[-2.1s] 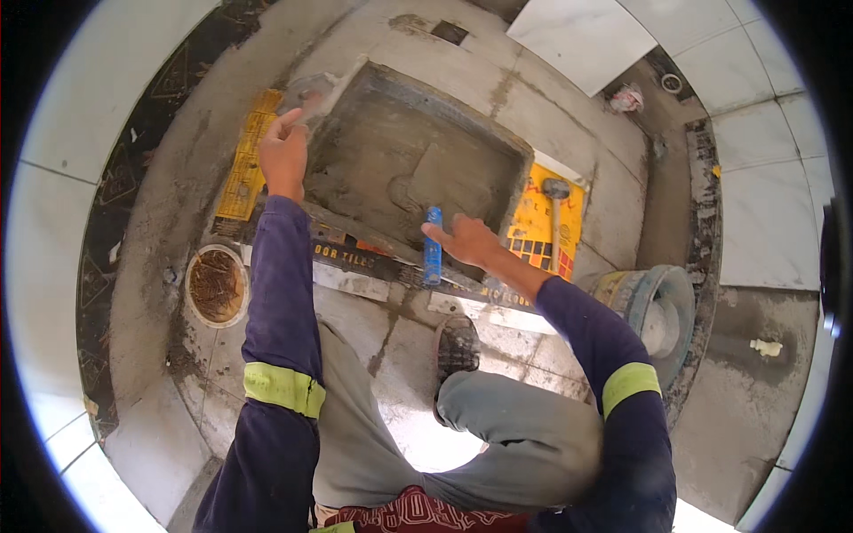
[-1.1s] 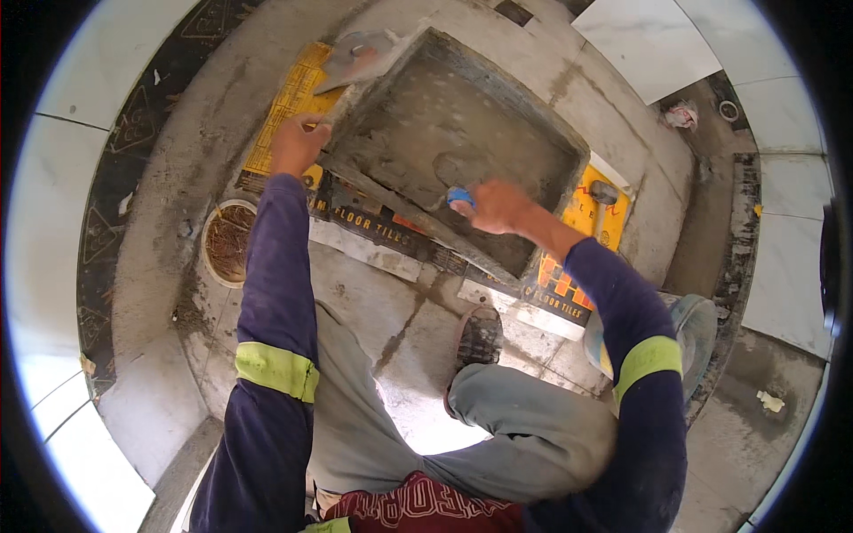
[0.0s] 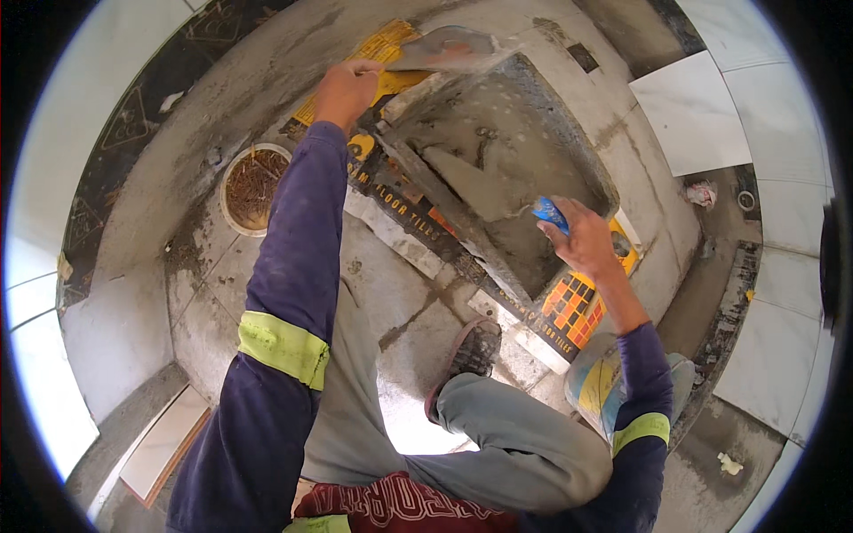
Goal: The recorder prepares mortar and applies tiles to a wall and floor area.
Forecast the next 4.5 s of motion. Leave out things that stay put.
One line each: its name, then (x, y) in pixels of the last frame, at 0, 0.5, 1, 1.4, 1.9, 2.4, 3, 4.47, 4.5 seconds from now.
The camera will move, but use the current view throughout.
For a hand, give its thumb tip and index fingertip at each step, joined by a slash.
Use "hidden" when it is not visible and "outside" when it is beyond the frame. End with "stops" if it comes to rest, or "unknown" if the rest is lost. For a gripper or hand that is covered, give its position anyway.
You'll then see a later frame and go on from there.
blue-handled trowel: (528, 208) (491, 158) (482, 240) (539, 278) (486, 174) (551, 260) (531, 220) (512, 236) (517, 233)
left hand: (371, 73)/(375, 70) (354, 71)/(358, 66) (385, 73)/(387, 67) (393, 81)/(391, 73) (389, 97)/(386, 86) (386, 97)/(385, 84) (391, 102)/(389, 89) stops
right hand: (545, 221)/(554, 200) (507, 180)/(516, 162) (495, 251)/(499, 260) (538, 291)/(543, 295) (497, 181)/(512, 205) (557, 268)/(568, 289) (543, 231)/(549, 229) (519, 246)/(526, 231) (524, 243)/(533, 229)

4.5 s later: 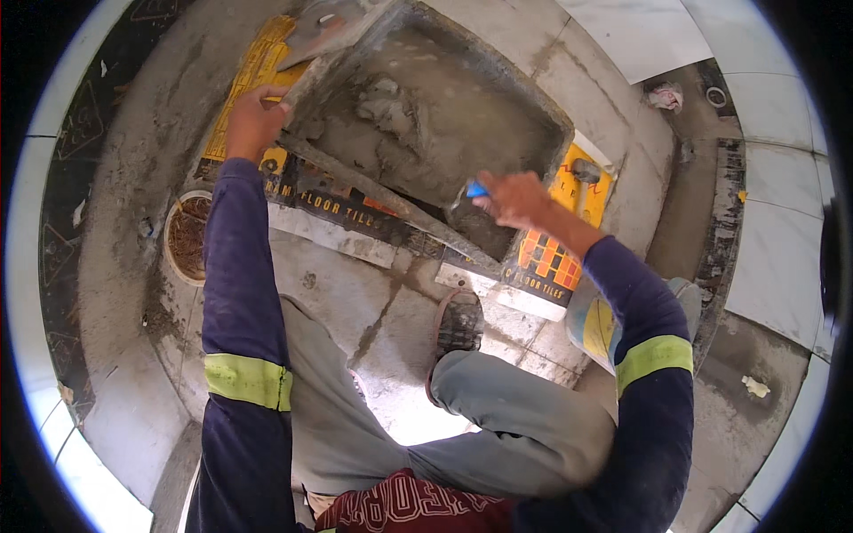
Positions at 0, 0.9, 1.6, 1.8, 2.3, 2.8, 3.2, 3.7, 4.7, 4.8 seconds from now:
blue-handled trowel: (467, 191) (411, 121) (388, 93) (383, 73) (429, 106) (452, 129) (500, 190) (534, 207) (566, 213) (555, 225)
left hand: (283, 105)/(281, 93) (296, 97)/(297, 85) (290, 103)/(289, 91) (288, 104)/(287, 92) (292, 104)/(290, 90) (285, 108)/(283, 93) (288, 105)/(286, 93) stops
right hand: (478, 200)/(484, 180) (427, 123)/(458, 119) (398, 91)/(426, 74) (392, 79)/(424, 65) (435, 108)/(455, 97) (460, 136)/(476, 129) (509, 210)/(520, 213) (538, 230)/(544, 238) (590, 227)/(593, 212) (584, 234)/(585, 221)

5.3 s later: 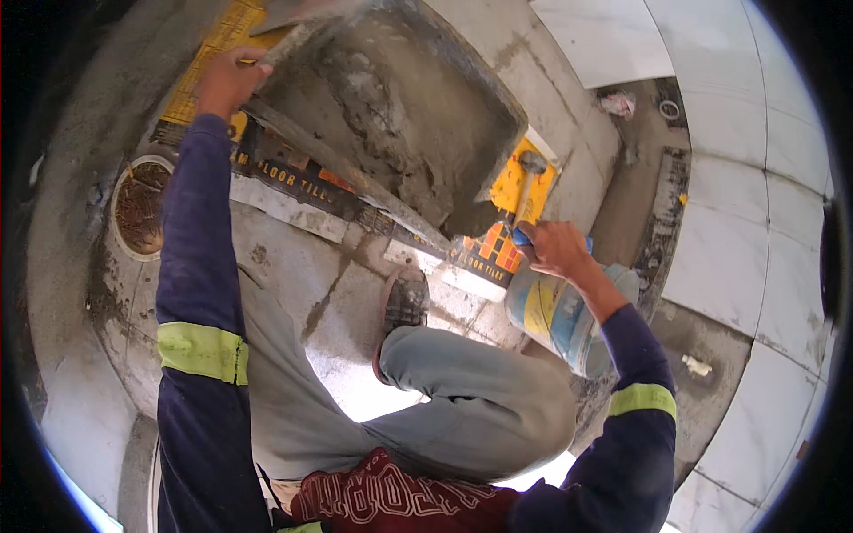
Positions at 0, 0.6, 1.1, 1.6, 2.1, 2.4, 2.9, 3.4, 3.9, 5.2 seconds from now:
blue-handled trowel: (512, 229) (495, 239) (489, 198) (499, 189) (475, 198) (501, 213) (504, 213) (483, 151) (472, 185) (506, 134)
right hand: (526, 245)/(531, 228) (491, 254)/(505, 243) (487, 212)/(498, 225) (508, 196)/(518, 207) (482, 193)/(505, 217) (504, 210)/(525, 221) (513, 222)/(517, 215) (483, 147)/(488, 130) (471, 180)/(471, 158) (510, 137)/(521, 122)

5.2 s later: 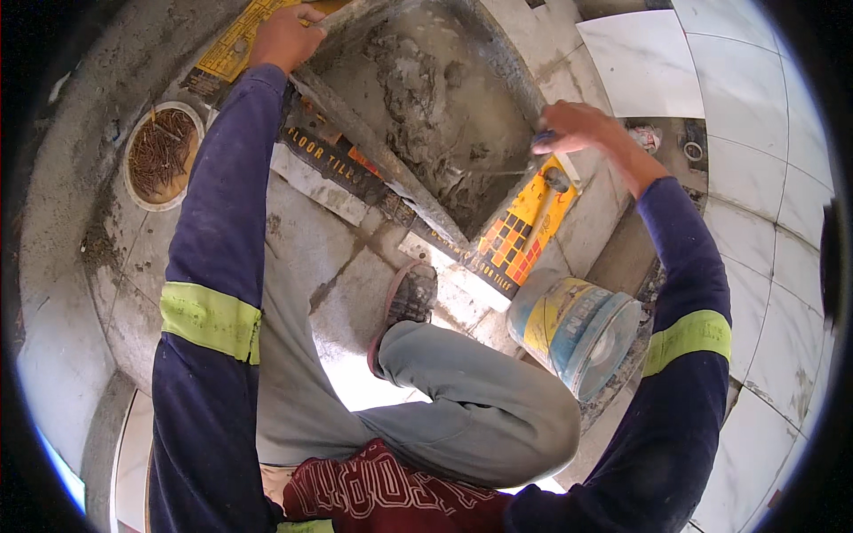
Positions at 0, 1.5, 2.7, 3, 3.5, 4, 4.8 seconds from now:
blue-handled trowel: (536, 149) (528, 154) (541, 135) (514, 168) (530, 146) (509, 127) (536, 114)
right hand: (540, 152)/(552, 140) (525, 152)/(541, 141) (545, 137)/(556, 123) (527, 167)/(541, 151) (530, 144)/(541, 130) (512, 119)/(530, 112) (537, 108)/(552, 106)

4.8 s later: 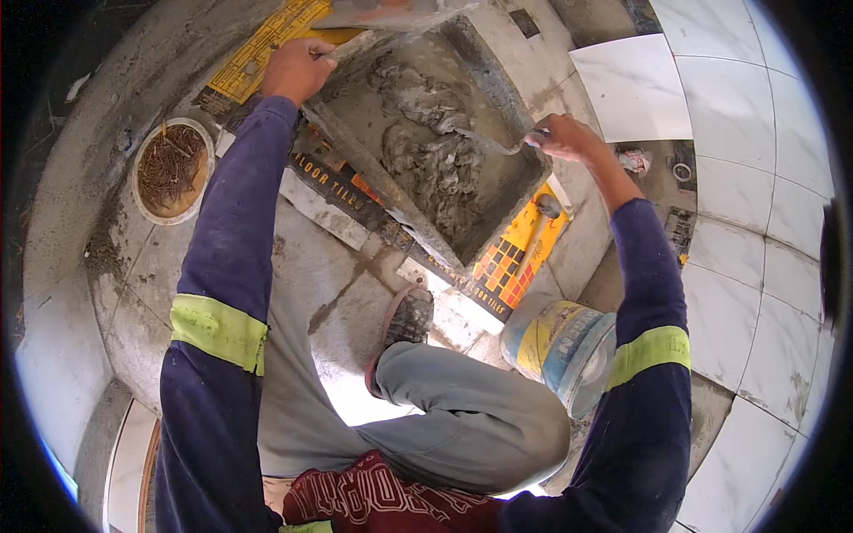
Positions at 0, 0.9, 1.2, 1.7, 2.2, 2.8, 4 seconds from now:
blue-handled trowel: (525, 140) (544, 169) (538, 175) (563, 130) (476, 116) (437, 144) (464, 216)
right hand: (526, 134)/(541, 132) (547, 180)/(555, 169) (543, 175)/(547, 163) (570, 151)/(579, 145) (481, 137)/(495, 128) (439, 152)/(457, 148) (465, 229)/(473, 230)

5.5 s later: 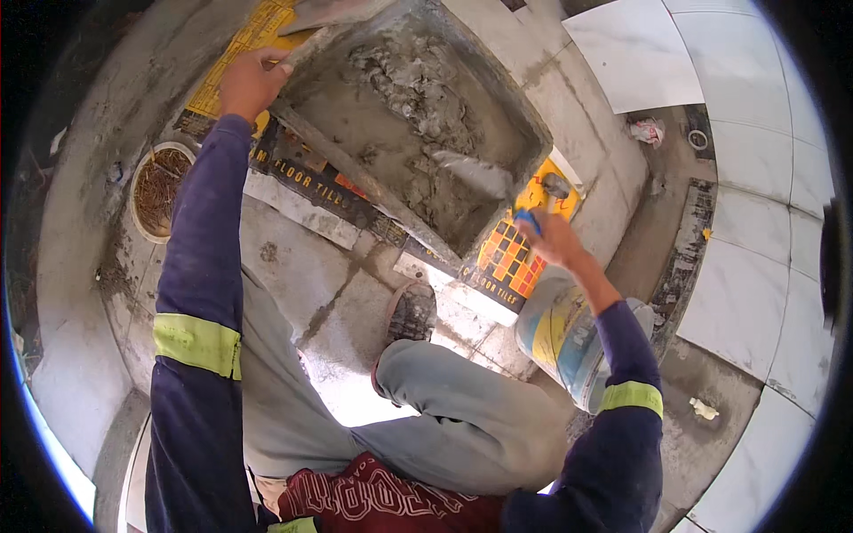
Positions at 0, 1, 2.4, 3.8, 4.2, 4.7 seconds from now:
blue-handled trowel: (516, 209) (463, 159) (456, 164) (423, 147) (416, 154) (485, 103)
left hand: (285, 67)/(279, 54) (287, 72)/(283, 60) (280, 77)/(279, 63) (250, 292)/(256, 271) (242, 286)/(247, 274) (235, 287)/(242, 275)
right hand: (517, 224)/(527, 224) (465, 174)/(488, 175) (449, 174)/(458, 185) (422, 170)/(439, 167) (421, 170)/(438, 169) (484, 113)/(498, 111)

